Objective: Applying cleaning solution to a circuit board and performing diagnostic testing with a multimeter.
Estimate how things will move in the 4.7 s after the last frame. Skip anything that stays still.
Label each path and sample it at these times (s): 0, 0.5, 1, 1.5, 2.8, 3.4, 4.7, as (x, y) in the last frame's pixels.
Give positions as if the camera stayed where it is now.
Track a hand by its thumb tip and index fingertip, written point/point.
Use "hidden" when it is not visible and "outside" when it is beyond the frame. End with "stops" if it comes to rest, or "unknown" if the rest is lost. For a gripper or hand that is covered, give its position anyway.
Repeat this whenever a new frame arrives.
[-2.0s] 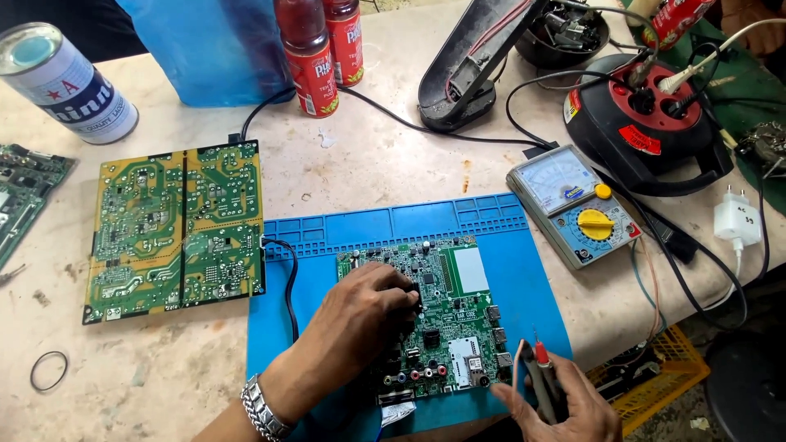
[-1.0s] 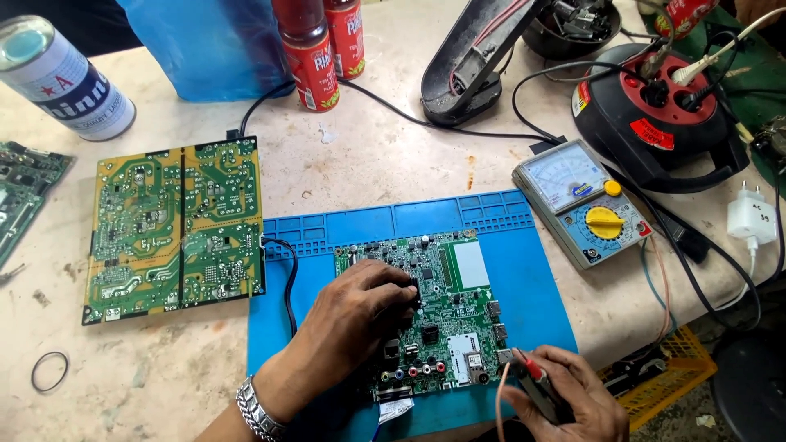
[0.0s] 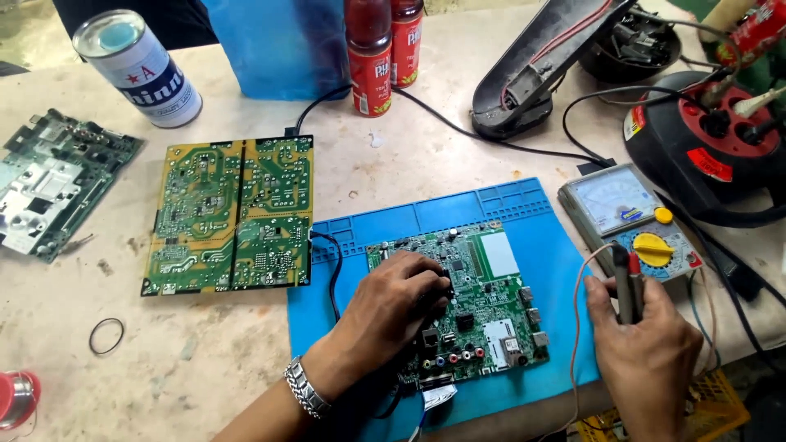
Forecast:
red-tipped multimeter probe: (636, 287) (756, 352) (746, 301) (664, 282) (511, 319) (477, 348) (363, 385)
black-tipped multimeter probe: (623, 285) (784, 379) (758, 332) (679, 303) (528, 323) (459, 326) (528, 349)
left hand: (447, 301)/(444, 285) (444, 309)/(452, 287) (448, 311)/(453, 289) (446, 314)/(447, 292) (467, 310)/(500, 268) (411, 296)/(440, 281) (425, 338)/(441, 320)
right hand: (591, 283)/(611, 300) (741, 332)/(689, 329) (772, 294)/(705, 292) (688, 267)/(640, 276) (505, 336)/(477, 338) (468, 358)/(455, 299) (479, 323)/(492, 294)

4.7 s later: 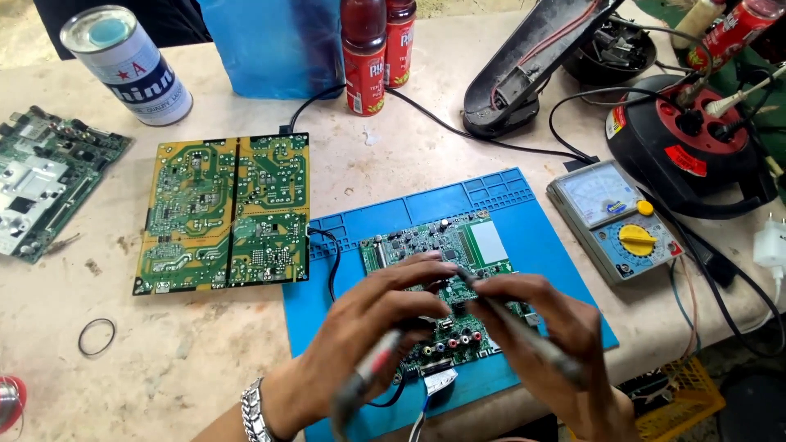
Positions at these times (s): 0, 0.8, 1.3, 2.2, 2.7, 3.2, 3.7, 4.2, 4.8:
red-tipped multimeter probe: (371, 368) (450, 218) (487, 211) (702, 339) (636, 314) (598, 300) (446, 307) stops
black-tipped multimeter probe: (526, 331) (771, 268) hidden hidden (154, 269) (300, 240) (311, 267) (328, 265) (325, 244)
left hand: (429, 321)/(445, 303) (430, 190)/(447, 237) (434, 200)/(423, 209) (443, 356)/(466, 334) (200, 254)/(202, 243) (349, 241)/(354, 230) (351, 264)/(355, 247) (359, 256)/(358, 238) (366, 239)/(370, 226)
right hand: (477, 309)/(489, 281) (762, 215)/(782, 189) outside (736, 400)/(686, 353) unknown

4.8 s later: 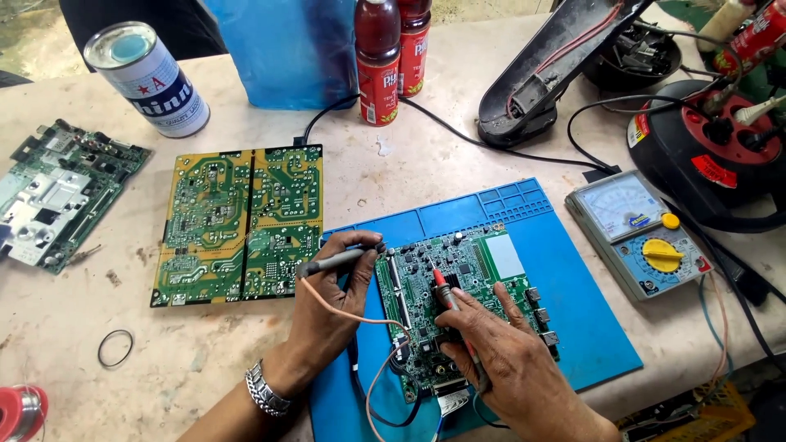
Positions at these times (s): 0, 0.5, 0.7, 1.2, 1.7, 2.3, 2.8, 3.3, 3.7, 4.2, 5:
red-tipped multimeter probe: (457, 319) (456, 313) (461, 314) (470, 286) (454, 312) (455, 313) (455, 315) (462, 314) (466, 320) (499, 311) (571, 300)
black-tipped multimeter probe: (336, 260) (327, 278) (328, 269) (334, 272) (333, 272) (334, 270) (342, 271) (341, 271) (339, 270) stops
left hand: (377, 256)/(381, 242) (368, 264)/(369, 249) (366, 265)/(365, 246) (370, 268)/(369, 253) (366, 266)/(366, 249) (368, 265)/(370, 256) (371, 267)/(370, 259) stops
right hand: (447, 348)/(435, 320) (441, 351)/(437, 312) (449, 345)/(440, 308) (452, 316)/(446, 279) (438, 347)/(428, 310) (437, 347)/(428, 314) (438, 346)/(428, 310) (444, 345)/(435, 307) (444, 345)/(438, 317) (480, 326)/(470, 286) (541, 285)/(521, 268)

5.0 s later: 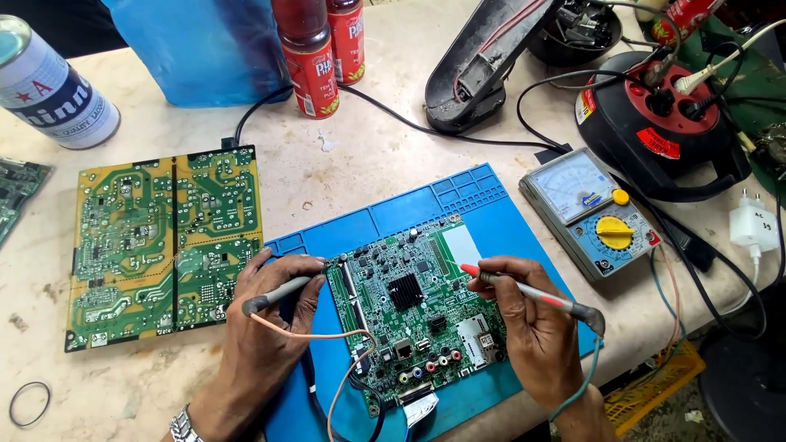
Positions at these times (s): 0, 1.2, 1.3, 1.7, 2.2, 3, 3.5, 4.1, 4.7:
red-tipped multimeter probe: (531, 292) (514, 307) (514, 306) (512, 306) (514, 308) (511, 312) (510, 319) (476, 312) (463, 338)
right hand: (500, 280)/(478, 263) (469, 295)/(460, 286) (468, 295)/(460, 286) (468, 296)/(459, 287) (467, 295)/(459, 289) (464, 302)/(455, 284) (461, 309)/(454, 289) (427, 305)/(417, 291) (417, 325)/(410, 306)

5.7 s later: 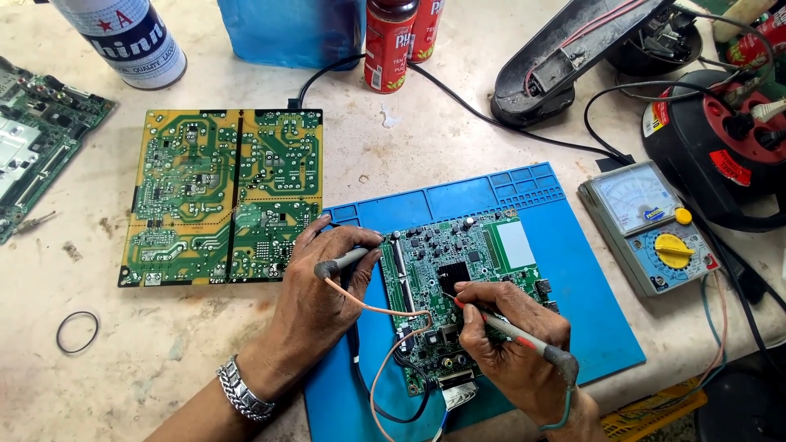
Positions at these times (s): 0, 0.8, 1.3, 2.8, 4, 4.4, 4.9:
red-tipped multimeter probe: (513, 333) (501, 351) (501, 351) (498, 347) (503, 338) stops

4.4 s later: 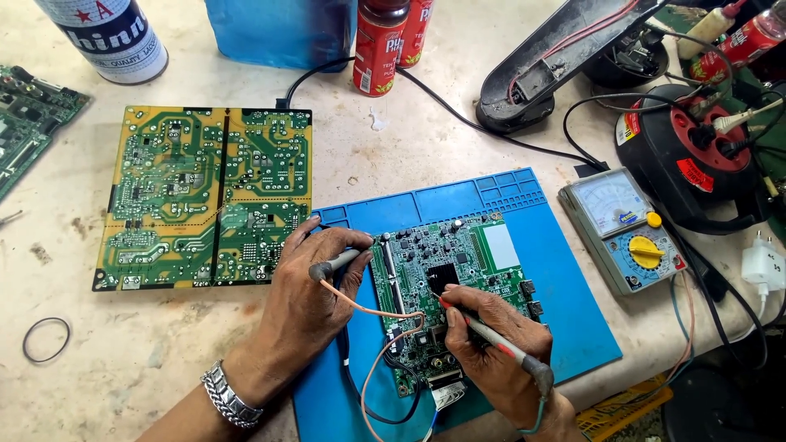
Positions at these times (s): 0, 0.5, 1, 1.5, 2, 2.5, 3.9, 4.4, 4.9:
red-tipped multimeter probe: (491, 336) (495, 336) (495, 337) (494, 337) (496, 338) (488, 336) (488, 271) (488, 272) (469, 263)
right hand: (448, 323)/(449, 294) (451, 321)/(449, 292) (449, 321)/(448, 295) (449, 321)/(449, 295) (449, 323)/(447, 295) (442, 322)/(440, 296) (441, 268)/(428, 252) (442, 266)/(432, 247) (424, 264)/(413, 250)

